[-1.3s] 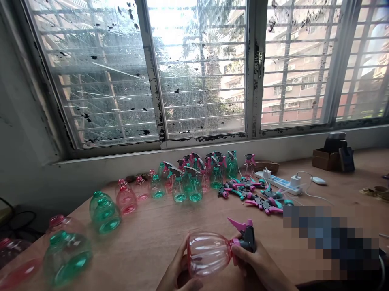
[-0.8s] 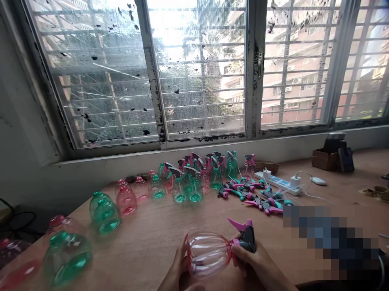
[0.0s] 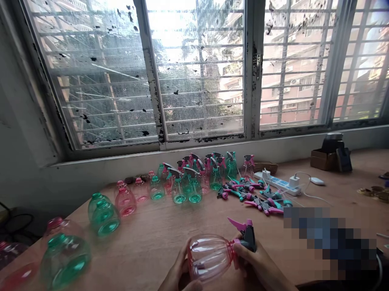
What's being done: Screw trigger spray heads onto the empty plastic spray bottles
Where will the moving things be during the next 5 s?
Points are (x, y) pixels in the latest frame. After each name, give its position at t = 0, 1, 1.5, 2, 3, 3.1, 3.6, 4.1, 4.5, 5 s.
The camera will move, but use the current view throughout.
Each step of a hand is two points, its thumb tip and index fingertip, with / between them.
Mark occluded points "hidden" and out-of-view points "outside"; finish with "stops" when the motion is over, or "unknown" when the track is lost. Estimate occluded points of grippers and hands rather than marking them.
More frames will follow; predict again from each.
pink and black spray head: (246, 235) (246, 236) (247, 236) (247, 235) (248, 234) (248, 234) (247, 235) (246, 243) (245, 240) (246, 246)
right hand: (234, 241)/(235, 246) (233, 242)/(233, 244) (233, 242)/(233, 245) (234, 240)/(234, 246) (236, 237)/(237, 246) (235, 238)/(236, 247) (233, 241)/(235, 249) (231, 251)/(229, 246) (231, 247)/(234, 251) (230, 253)/(230, 255)

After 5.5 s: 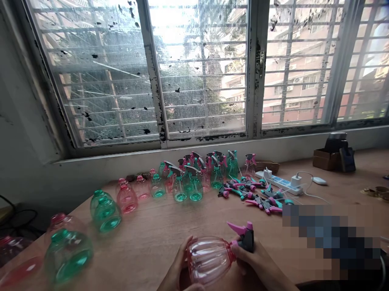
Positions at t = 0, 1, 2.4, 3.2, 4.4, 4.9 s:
pink translucent bottle: (209, 259) (211, 262) (210, 261) (206, 259) (207, 257) (212, 239)
pink and black spray head: (245, 238) (245, 235) (246, 242) (245, 252) (242, 238) (234, 209)
left hand: (195, 290)/(193, 237) outside/(190, 234) (190, 281)/(192, 238) (186, 268)/(191, 236) (195, 279)/(193, 239) (188, 261)/(182, 230)
right hand: (232, 243)/(234, 250) (234, 242)/(235, 252) (232, 248)/(229, 248) (229, 263)/(229, 252) (229, 240)/(224, 255) (225, 220)/(229, 222)

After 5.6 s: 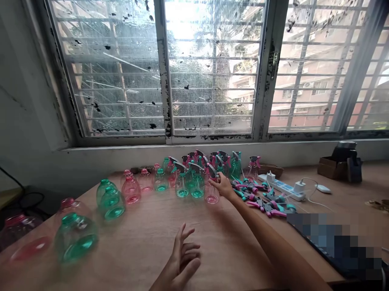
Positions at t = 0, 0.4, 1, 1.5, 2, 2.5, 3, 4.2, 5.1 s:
green translucent bottle: (77, 238) (77, 238) (108, 233) (189, 246) (192, 242) (193, 243) (194, 244) (190, 236) (192, 238)
teal and black spray head: hidden hidden hidden hidden hidden hidden (260, 190) (269, 218) hidden
left hand: (193, 256)/(184, 225) (141, 206)/(114, 194) (119, 210)/(110, 208) (198, 243)/(191, 226) (202, 257)/(192, 226) (203, 261)/(193, 229) (203, 262)/(194, 227) (196, 249)/(183, 217) (198, 252)/(187, 220)

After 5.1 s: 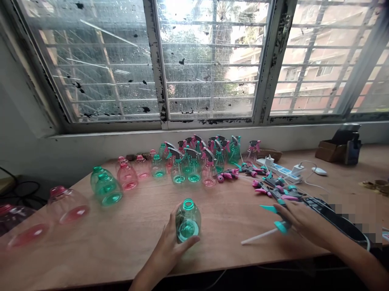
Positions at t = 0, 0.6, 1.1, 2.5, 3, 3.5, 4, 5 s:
green translucent bottle: (188, 222) (188, 223) (202, 230) (199, 230) (201, 228) (198, 227) (201, 226) (201, 229)
teal and black spray head: hidden (276, 196) (242, 221) (238, 230) (240, 228) (240, 231) (243, 227) (242, 227)
left hand: (195, 234)/(183, 205) (195, 237)/(184, 207) (204, 255)/(198, 213) (199, 254)/(190, 210) (196, 252)/(188, 206) (196, 249)/(186, 205) (196, 245)/(187, 205) (197, 250)/(187, 207)

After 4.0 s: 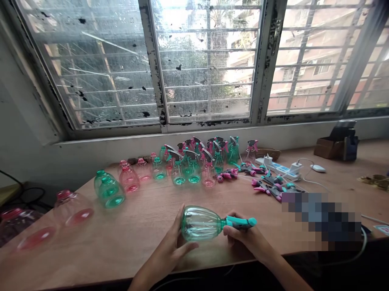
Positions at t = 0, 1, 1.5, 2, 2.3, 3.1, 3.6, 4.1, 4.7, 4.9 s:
left hand: (196, 243)/(188, 204) (197, 247)/(188, 206) (197, 244)/(194, 211) (197, 247)/(192, 208) (196, 245)/(185, 205) (196, 246)/(184, 206) (196, 244)/(184, 205) (197, 247)/(185, 204) stops

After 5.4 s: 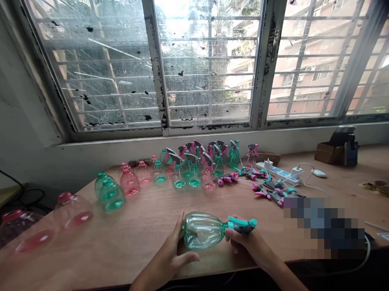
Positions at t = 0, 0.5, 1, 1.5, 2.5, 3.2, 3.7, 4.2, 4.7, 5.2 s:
left hand: (198, 254)/(186, 209) (197, 250)/(187, 208) (197, 248)/(189, 208) (198, 252)/(196, 214) (198, 256)/(188, 211) (192, 244)/(187, 212) (197, 252)/(189, 211) stops
right hand: (225, 229)/(229, 238) (226, 229)/(230, 239) (226, 229)/(230, 238) (228, 227)/(229, 229) (227, 227)/(231, 235) (227, 228)/(231, 234) (226, 228)/(230, 233) (228, 228)/(230, 240) (228, 226)/(229, 232) (228, 226)/(229, 231)

